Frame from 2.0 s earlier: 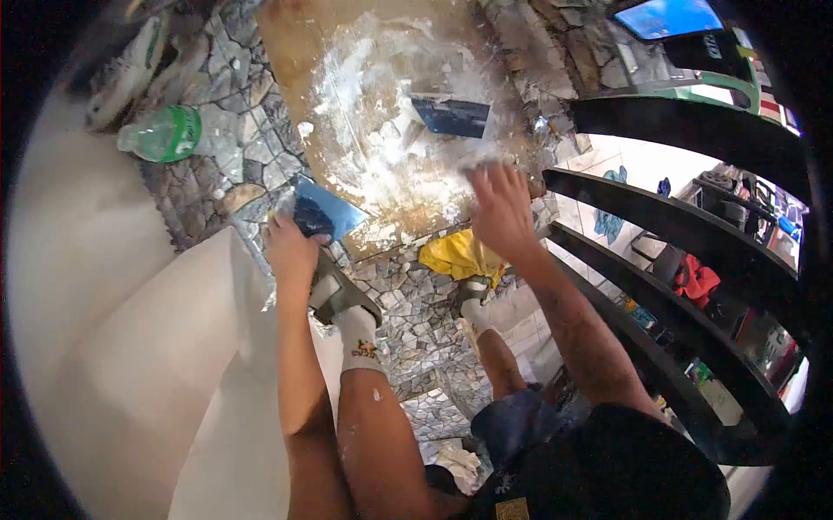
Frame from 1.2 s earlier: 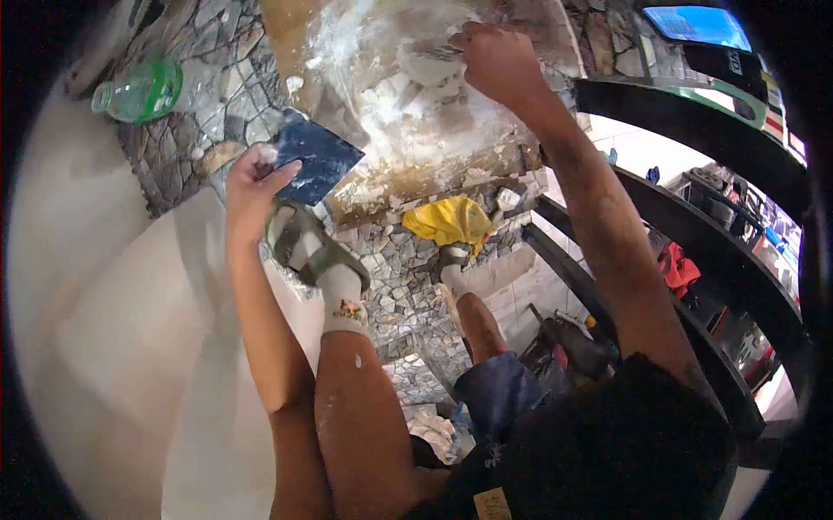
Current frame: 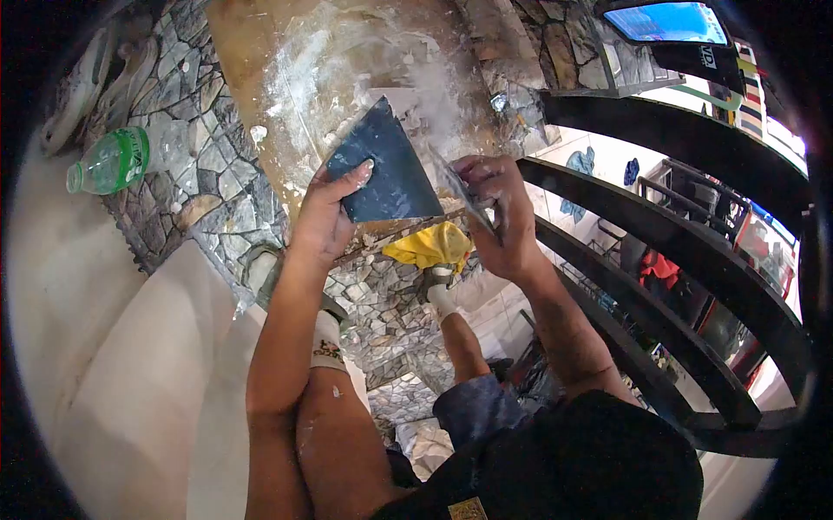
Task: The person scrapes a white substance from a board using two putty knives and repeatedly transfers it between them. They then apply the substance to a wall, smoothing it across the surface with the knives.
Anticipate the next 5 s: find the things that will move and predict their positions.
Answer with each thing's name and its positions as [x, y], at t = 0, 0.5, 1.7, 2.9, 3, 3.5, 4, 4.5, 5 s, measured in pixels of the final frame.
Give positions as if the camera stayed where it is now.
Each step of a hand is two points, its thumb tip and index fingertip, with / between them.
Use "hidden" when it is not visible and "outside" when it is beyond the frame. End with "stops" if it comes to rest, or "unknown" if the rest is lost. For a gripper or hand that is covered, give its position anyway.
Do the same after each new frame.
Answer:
wide blue steel putty knife: [384, 169] [391, 171] [389, 214] [327, 160] [334, 162] [352, 168] [369, 179] [362, 190] [303, 178]
dark steel putty knife with black grip: [463, 192] [441, 225] [487, 129] [459, 219] [452, 218] [451, 196] [444, 149] [435, 82] [432, 184]
left hand: [369, 168]/[366, 147] [390, 175]/[387, 143] [374, 202]/[379, 170] [326, 181]/[310, 158] [331, 184]/[314, 161] [354, 187]/[337, 159] [363, 200]/[356, 177] [357, 202]/[351, 181] [290, 178]/[287, 163]
right hand: [463, 216]/[474, 192] [463, 272]/[428, 269] [483, 105]/[478, 108] [464, 209]/[446, 226] [458, 209]/[441, 222] [455, 170]/[441, 193] [451, 142]/[440, 162] [466, 73]/[453, 78] [475, 236]/[473, 227]

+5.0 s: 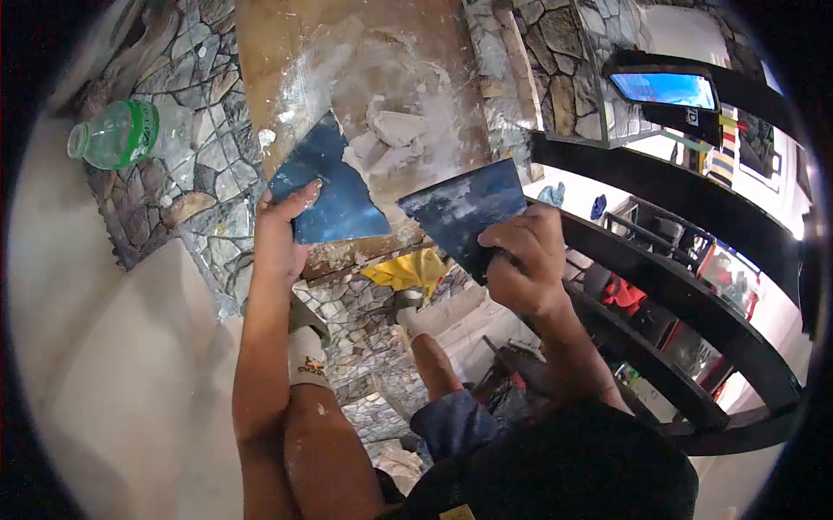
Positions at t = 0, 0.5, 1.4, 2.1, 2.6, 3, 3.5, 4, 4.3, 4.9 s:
wide blue steel putty knife: [325, 190] [329, 217] [384, 230] [372, 295] [368, 290] stops
dark steel putty knife with black grip: [469, 214] [429, 221] [425, 165] [395, 146] [404, 138] [403, 141] [398, 112] [380, 125] [387, 103] [385, 92]
left hand: [314, 188]/[310, 172] [318, 215]/[315, 212] [381, 226]/[373, 213] [364, 297]/[370, 282] [360, 295]/[372, 284] [354, 295]/[369, 288] stops
right hand: [493, 263]/[496, 255] [449, 244]/[437, 216] [450, 182]/[430, 152] [422, 165]/[407, 150] [423, 148]/[408, 141] [416, 154]/[401, 144] [418, 126]/[404, 122] [406, 127]/[390, 119] [406, 103]/[387, 104] [407, 90]/[385, 86]

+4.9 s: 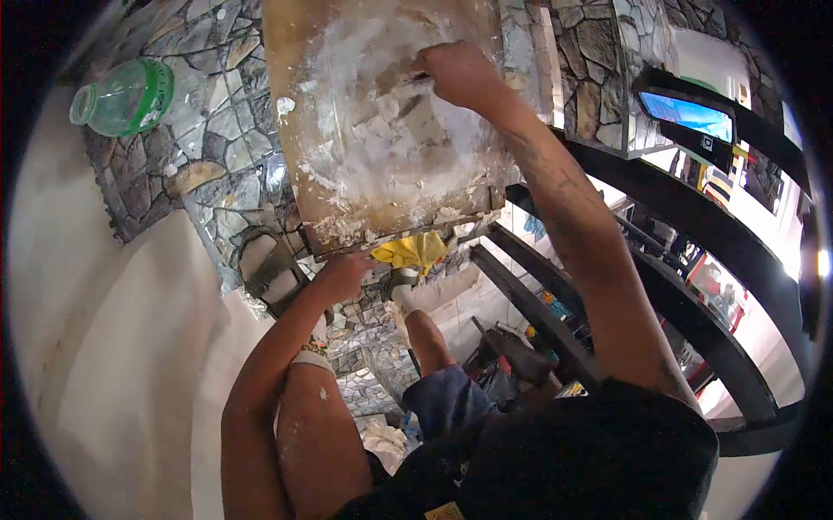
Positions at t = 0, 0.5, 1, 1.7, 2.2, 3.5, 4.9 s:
wide blue steel putty knife: [375, 265] [379, 283] [386, 250] [399, 163] [388, 153] [365, 230] [367, 265]
dark steel putty knife with black grip: [416, 74] [458, 108] [484, 119] [457, 211] [487, 187] [456, 170] [456, 106]
left hand: [359, 277]/[374, 268] [379, 284]/[378, 271] [391, 252]/[378, 233] [388, 157]/[398, 144] [375, 152]/[370, 144] [361, 230]/[350, 213] [364, 268]/[357, 255]
right hand: [440, 75]/[417, 68] [474, 117]/[448, 106] [490, 124]/[493, 101] [457, 244]/[446, 221] [477, 219]/[495, 171] [459, 191]/[441, 175] [479, 118]/[460, 99]

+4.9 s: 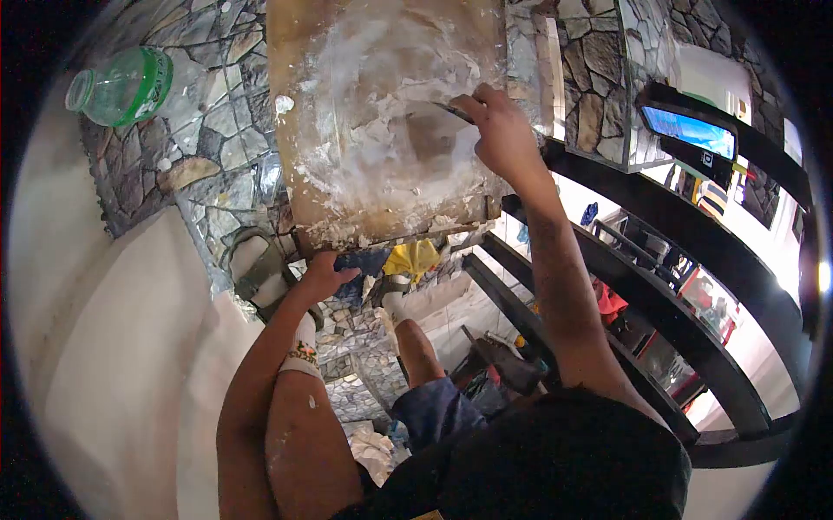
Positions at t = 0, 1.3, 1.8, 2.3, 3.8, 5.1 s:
wide blue steel putty knife: [359, 272] [362, 269] [360, 271] [362, 235] [404, 226] [338, 177]
dark steel putty knife with black grip: [458, 113] [466, 135] [420, 125] [497, 169] [471, 169] [503, 212]
left hand: [357, 274]/[350, 261] [361, 271]/[354, 262] [356, 275]/[353, 263] [358, 251]/[349, 224] [381, 175]/[400, 168] [289, 161]/[303, 159]
right hand: [481, 126]/[462, 106] [472, 140]/[466, 113] [411, 132]/[424, 117] [506, 181]/[505, 145] [482, 132]/[480, 115] [519, 230]/[531, 223]

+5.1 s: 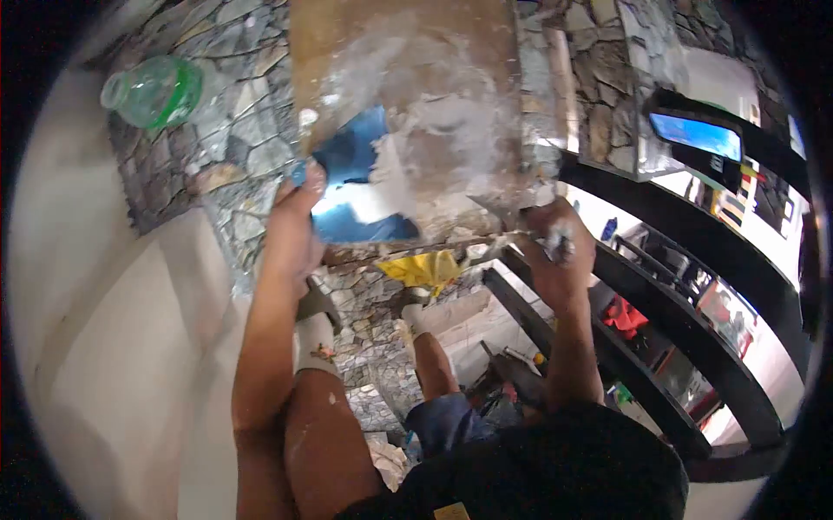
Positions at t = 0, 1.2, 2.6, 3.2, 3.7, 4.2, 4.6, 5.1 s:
wide blue steel putty knife: [358, 185] [394, 177] [411, 224] [426, 211] [458, 238] [361, 197] [320, 245] outside
dark steel putty knife with black grip: [513, 218] [463, 193] [467, 230] [524, 222] [465, 166] [504, 209] [466, 305] hidden
left hand: [313, 168]/[326, 167] [377, 209]/[355, 176] [394, 205]/[403, 191] [403, 203]/[407, 190] [442, 235]/[448, 213] [334, 197]/[329, 178] [289, 250]/[287, 224] outside
right hand: [529, 236]/[540, 229] [457, 252]/[452, 241] [477, 211]/[470, 187] [532, 174]/[492, 171] [480, 166]/[467, 157] [512, 223]/[513, 196] [479, 327]/[470, 309] unknown

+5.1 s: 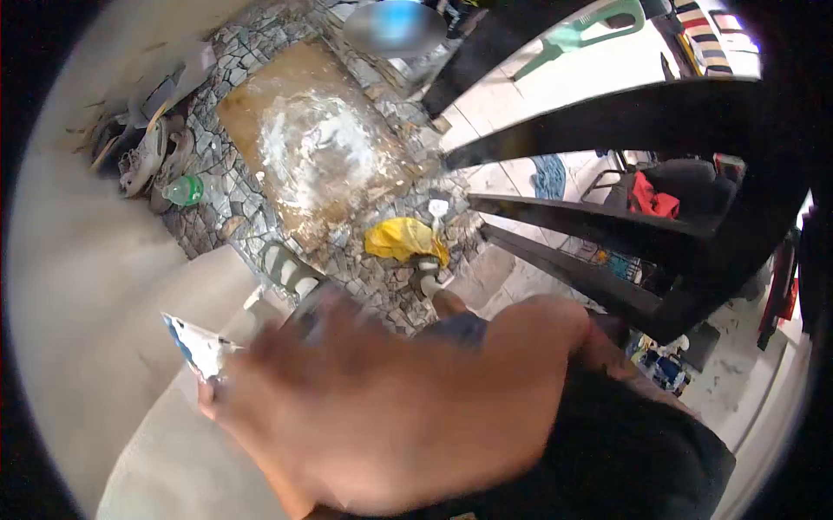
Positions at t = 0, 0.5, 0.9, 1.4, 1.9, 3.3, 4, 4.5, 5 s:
wide blue steel putty knife: [198, 347] [286, 444] [372, 461] [369, 495] [384, 481] [411, 497] [423, 512] outside outside
dark steel putty knife with black grip: [310, 315] [448, 509] [523, 290] [484, 284] [452, 278] [502, 373] outside outside outside
left hand: [204, 371]/[201, 345] [293, 459]/[282, 432] [362, 471]/[352, 455] [353, 498]/[347, 486] [375, 488]/[370, 477] [397, 503]/[396, 493] [402, 519]/[408, 512] outside outside
right hand: [334, 392]/[269, 374] outside [532, 289]/[512, 285] [451, 328]/[431, 312] [447, 282]/[430, 278] [500, 382]/[486, 363] outside outside outside

